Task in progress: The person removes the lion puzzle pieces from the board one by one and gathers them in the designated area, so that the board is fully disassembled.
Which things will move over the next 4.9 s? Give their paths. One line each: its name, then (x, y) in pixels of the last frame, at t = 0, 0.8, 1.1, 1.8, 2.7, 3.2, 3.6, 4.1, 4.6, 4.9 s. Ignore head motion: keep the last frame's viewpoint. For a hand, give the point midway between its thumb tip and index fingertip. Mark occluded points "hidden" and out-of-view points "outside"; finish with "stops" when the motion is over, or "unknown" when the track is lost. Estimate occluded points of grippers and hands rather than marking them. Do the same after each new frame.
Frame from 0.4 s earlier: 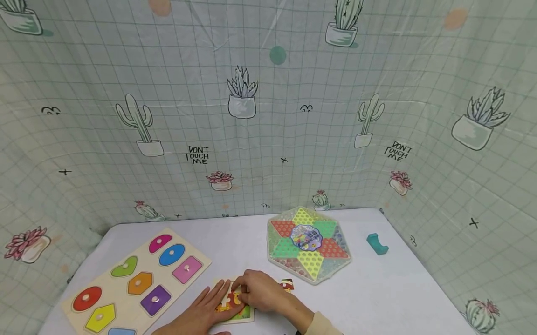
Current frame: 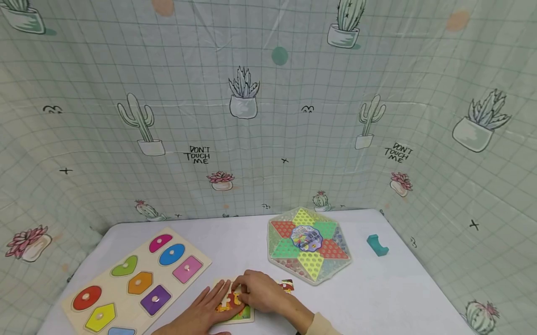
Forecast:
lion puzzle piece with orange face and red mane: (235, 299) (235, 298) (233, 297) (237, 292) (276, 300) stops
right hand: (238, 292) (239, 289) (235, 288) (240, 282) (277, 290) stops

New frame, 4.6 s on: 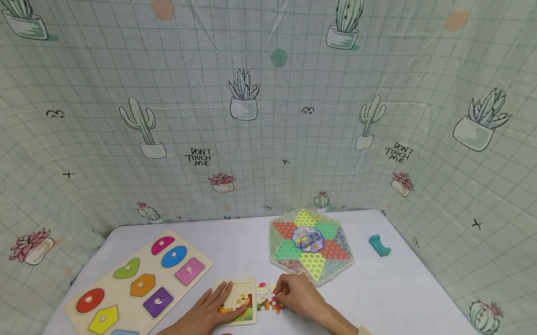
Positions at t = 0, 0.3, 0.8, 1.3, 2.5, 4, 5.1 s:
lion puzzle edge piece with red mane: (247, 299) (247, 299) (247, 299) (247, 299) (248, 299) (287, 296) (290, 299)
right hand: (280, 293) (279, 294) (280, 295) (276, 284) (251, 300) (284, 291) (294, 295)

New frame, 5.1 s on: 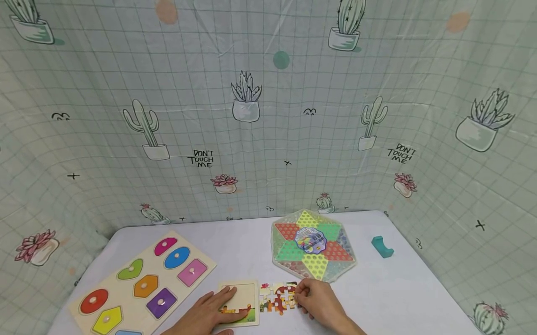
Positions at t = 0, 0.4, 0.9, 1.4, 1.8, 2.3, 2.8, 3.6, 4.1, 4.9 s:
right hand: (296, 296) (294, 300) (294, 301) (294, 303) (294, 303) (294, 303) (294, 302) (243, 298) (229, 306) (229, 305)

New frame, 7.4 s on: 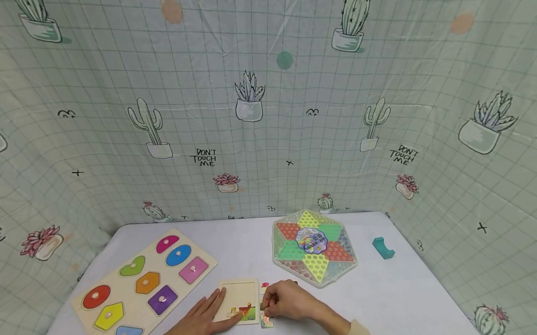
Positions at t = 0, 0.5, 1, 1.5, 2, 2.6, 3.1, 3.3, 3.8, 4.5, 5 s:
lion puzzle edge piece with yellow body: (236, 313) (236, 313) (236, 313) (236, 313) (236, 313) (236, 313) (234, 313) (233, 313) (236, 310) (273, 308) (283, 319)
right hand: (267, 309) (268, 310) (268, 311) (265, 304) (241, 303) (239, 303) (237, 306) (237, 307) (237, 301) (274, 299) (282, 312)

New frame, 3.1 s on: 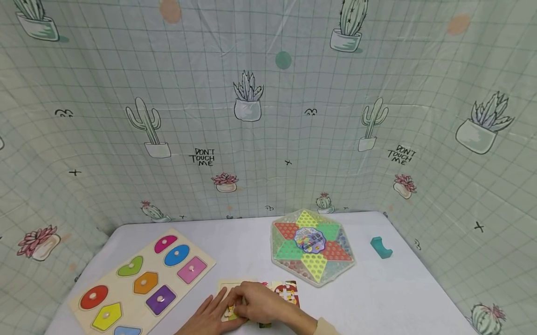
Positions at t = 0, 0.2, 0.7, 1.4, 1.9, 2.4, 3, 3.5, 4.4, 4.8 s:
lion puzzle edge piece with yellow body: (232, 313) (231, 312) (234, 310) (272, 307) (282, 318) stops
right hand: (236, 306) (236, 306) (235, 300) (272, 299) (280, 312) (279, 313) (278, 313) (278, 314) (278, 314) (267, 306)

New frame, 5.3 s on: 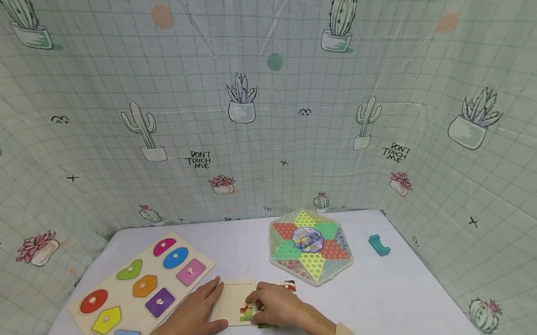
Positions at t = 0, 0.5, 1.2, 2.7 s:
lion puzzle corner piece with green grass: (246, 315) (246, 314) (246, 314) (293, 316)
right hand: (250, 310) (249, 309) (247, 305) (293, 306)

